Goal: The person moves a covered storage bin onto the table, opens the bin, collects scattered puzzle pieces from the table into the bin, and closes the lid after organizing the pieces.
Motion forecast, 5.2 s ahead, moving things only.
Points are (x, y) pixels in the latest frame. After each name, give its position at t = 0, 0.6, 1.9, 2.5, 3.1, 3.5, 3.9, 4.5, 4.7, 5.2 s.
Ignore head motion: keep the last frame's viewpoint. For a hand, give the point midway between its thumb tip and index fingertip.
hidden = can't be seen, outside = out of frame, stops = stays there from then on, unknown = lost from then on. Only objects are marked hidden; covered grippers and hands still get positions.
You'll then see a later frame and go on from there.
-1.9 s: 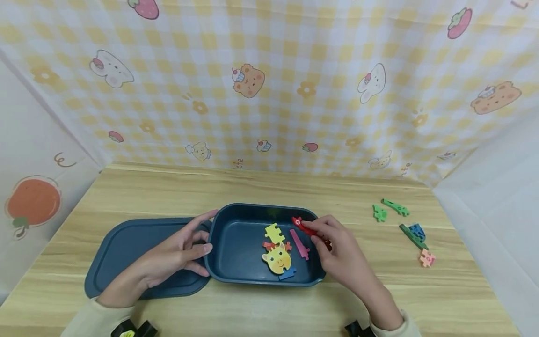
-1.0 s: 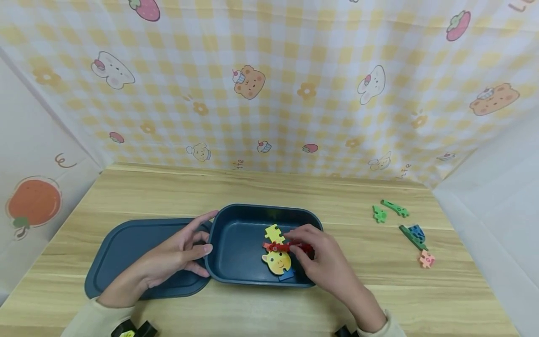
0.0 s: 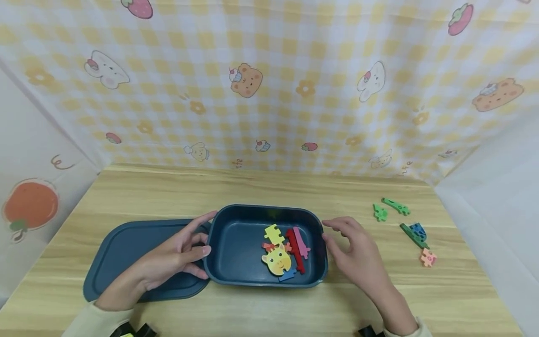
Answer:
long dark green puzzle piece: (414, 236) (414, 236) (412, 238) (409, 236) (405, 232) (396, 230) (378, 225) (356, 226) (349, 227) (334, 231)
right hand: (321, 232) (387, 221) (403, 235) (405, 235) (401, 231) (393, 229) (374, 225) (351, 225) (344, 227) (328, 231)

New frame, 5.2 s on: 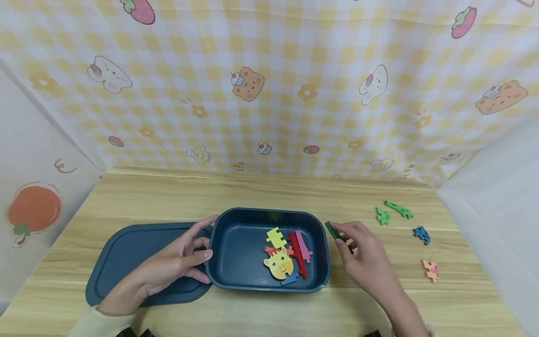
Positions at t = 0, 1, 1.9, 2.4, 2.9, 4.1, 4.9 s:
long dark green puzzle piece: (337, 235) (305, 242) (291, 253) (299, 255) (302, 259) stops
right hand: (330, 234) (297, 244) (285, 249) (292, 245) (310, 239) (396, 256) (413, 265)

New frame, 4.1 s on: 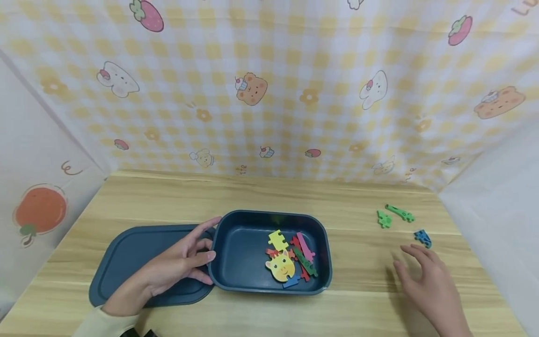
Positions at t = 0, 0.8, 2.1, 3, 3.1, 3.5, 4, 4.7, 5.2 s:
small peach-pink puzzle piece: hidden (430, 274) (432, 271) (414, 262) (410, 259) (395, 249) (377, 243) (352, 240) (326, 241)
right hand: (397, 259) (415, 268) (424, 267) (405, 259) (401, 257) (388, 248) (372, 242) (346, 239) (321, 244)

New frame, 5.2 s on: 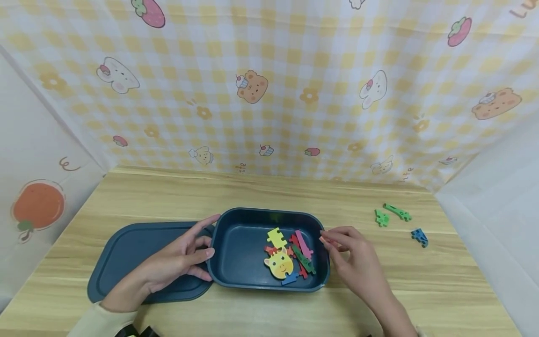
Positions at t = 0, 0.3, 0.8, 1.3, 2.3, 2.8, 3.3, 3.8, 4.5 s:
small peach-pink puzzle piece: (325, 239) (314, 238) (296, 242) (294, 248) stops
right hand: (320, 242) (309, 241) (292, 244) (296, 242) (332, 224) (363, 212) (370, 211) (370, 215) (373, 221)

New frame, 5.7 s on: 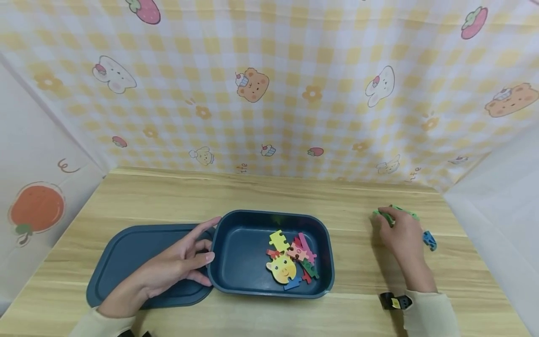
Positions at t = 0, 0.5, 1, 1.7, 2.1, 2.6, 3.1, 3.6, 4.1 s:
small light green puzzle piece: (383, 215) (376, 216) (367, 218) (350, 227) (335, 240) (316, 253) (299, 266) (293, 269) (290, 275)
right hand: (377, 214) (369, 215) (360, 217) (342, 227) (328, 240) (306, 257) (291, 268) (285, 272) (294, 262)

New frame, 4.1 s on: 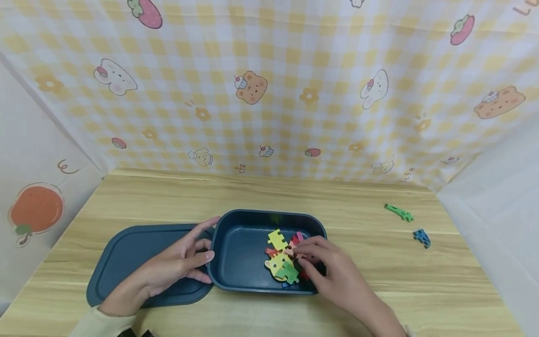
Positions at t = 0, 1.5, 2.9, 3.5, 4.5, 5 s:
small dark blue puzzle piece: (422, 238) (422, 238) (419, 238) (420, 238) (410, 232) (398, 227)
right hand: (293, 259) (380, 226) (412, 235) (414, 237) (403, 230) (389, 227)

